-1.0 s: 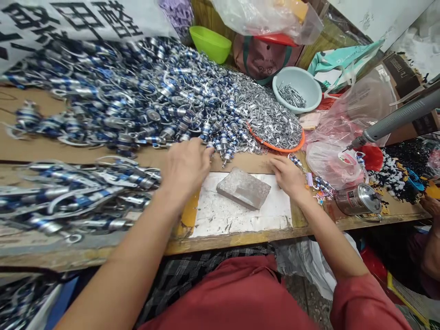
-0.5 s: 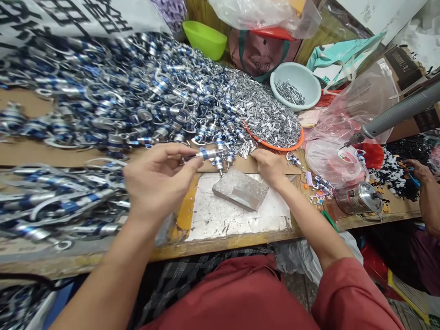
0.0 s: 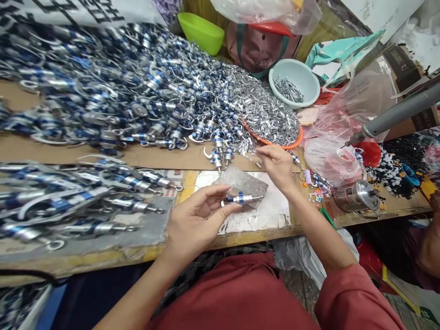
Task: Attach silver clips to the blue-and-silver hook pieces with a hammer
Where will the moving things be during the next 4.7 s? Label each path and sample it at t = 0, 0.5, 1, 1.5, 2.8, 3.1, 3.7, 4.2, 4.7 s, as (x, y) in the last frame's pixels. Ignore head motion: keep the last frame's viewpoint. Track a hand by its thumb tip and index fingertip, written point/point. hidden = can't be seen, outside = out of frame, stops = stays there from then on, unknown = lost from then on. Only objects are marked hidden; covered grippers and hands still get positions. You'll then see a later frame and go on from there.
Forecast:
blue-and-silver hook piece: (240, 198) (238, 202) (241, 203) (239, 208) (241, 215) (245, 211) (246, 209) stops
left hand: (239, 204)/(231, 188) (241, 207)/(230, 176) (235, 204)/(239, 202) (230, 207)/(240, 208) (244, 216)/(233, 185) (245, 212)/(227, 182) (247, 209)/(225, 176) stops
right hand: (259, 155)/(251, 154) (245, 196)/(240, 197) (242, 213)/(242, 203) (252, 221)/(239, 221) (248, 222)/(243, 219) (268, 179)/(258, 176) (264, 173)/(255, 173) (256, 203)/(245, 210) (258, 214)/(247, 219)

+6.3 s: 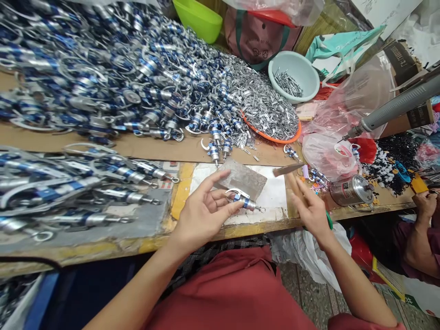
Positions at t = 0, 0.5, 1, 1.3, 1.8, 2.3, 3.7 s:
blue-and-silver hook piece: (244, 202) (242, 200) (237, 198) (240, 201) (246, 210) (245, 211) (238, 200)
left hand: (247, 202)/(232, 174) (242, 201)/(239, 187) (240, 203)/(239, 189) (240, 205)/(243, 193) (244, 210)/(242, 208) (245, 207)/(241, 200) (242, 200)/(221, 190)
right hand: (292, 197)/(291, 179) (260, 163)/(251, 162) (250, 197)/(233, 196) (250, 202)/(242, 201) (256, 218)/(246, 218) (250, 215)/(244, 211) (248, 193)/(241, 197)

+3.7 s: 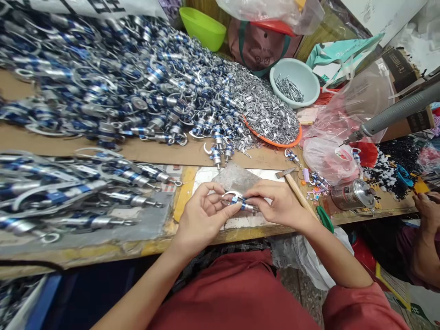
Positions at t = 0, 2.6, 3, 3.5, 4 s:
blue-and-silver hook piece: (240, 204) (339, 290) (240, 200) stops
left hand: (243, 204)/(223, 193) (307, 291)/(310, 274) (238, 203)/(240, 197) (240, 202)/(241, 195) (238, 203)/(244, 202)
right hand: (249, 197)/(242, 200) (258, 159)/(250, 155) (242, 193)/(243, 197) (241, 198)/(240, 205) (255, 217)/(241, 218)

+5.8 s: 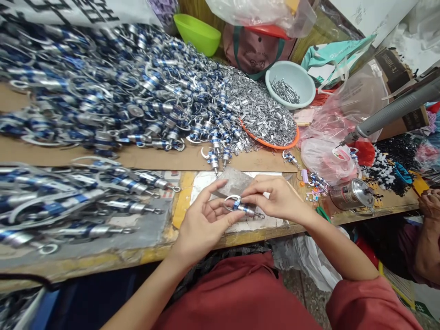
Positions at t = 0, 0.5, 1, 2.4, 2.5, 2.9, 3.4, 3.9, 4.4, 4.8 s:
blue-and-silver hook piece: (214, 160) (214, 160) (214, 160) (214, 160) (214, 160) (207, 159) (193, 147) (237, 189) (238, 190) (240, 193)
right hand: (245, 199)/(240, 204) (242, 198)/(233, 192) (296, 199)/(296, 194) (259, 155)/(252, 151) (253, 153)/(245, 153) (255, 157)/(248, 156) (265, 156)/(262, 154) (251, 185)/(239, 186) (246, 186)/(237, 190) (245, 194)/(240, 194)

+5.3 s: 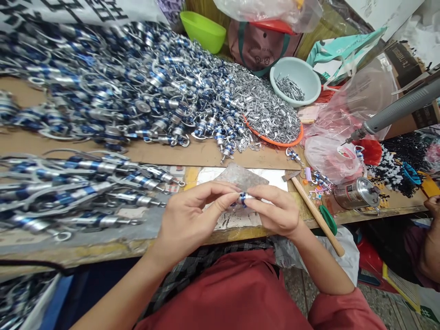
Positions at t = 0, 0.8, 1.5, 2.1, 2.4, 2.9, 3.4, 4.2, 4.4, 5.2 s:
wooden-handled hammer: (314, 212) (314, 212) (314, 212) (314, 212) (313, 209) (308, 207) (295, 216) (312, 210) stops
left hand: (236, 193)/(238, 196) (248, 203)/(231, 179) (245, 202)/(222, 177) (245, 203)/(223, 177) (244, 204)/(223, 178) (246, 202)/(225, 178) (246, 202)/(223, 177) (242, 201)/(241, 200) (243, 202)/(243, 201) (240, 202)/(235, 181)
right hand: (257, 205)/(240, 207) (260, 152)/(253, 153) (260, 192)/(250, 194) (271, 202)/(250, 198) (305, 194)/(304, 188) (293, 203)/(289, 184) (290, 213)/(268, 195) (277, 167)/(271, 165) (254, 150)/(248, 152) (243, 197)/(241, 203)

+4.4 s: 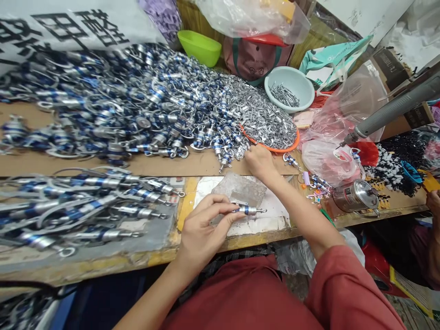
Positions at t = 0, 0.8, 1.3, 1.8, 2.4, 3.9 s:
left hand: (240, 210)/(241, 210) (238, 210)/(232, 190) (237, 208)/(237, 210) (243, 220)/(237, 200) (242, 210)/(228, 186) (241, 210)/(225, 186)
right hand: (251, 157)/(245, 159) (240, 205)/(238, 211) (249, 220)/(243, 214) (247, 218)/(241, 215) (257, 157)/(253, 159) (296, 200)/(297, 191)

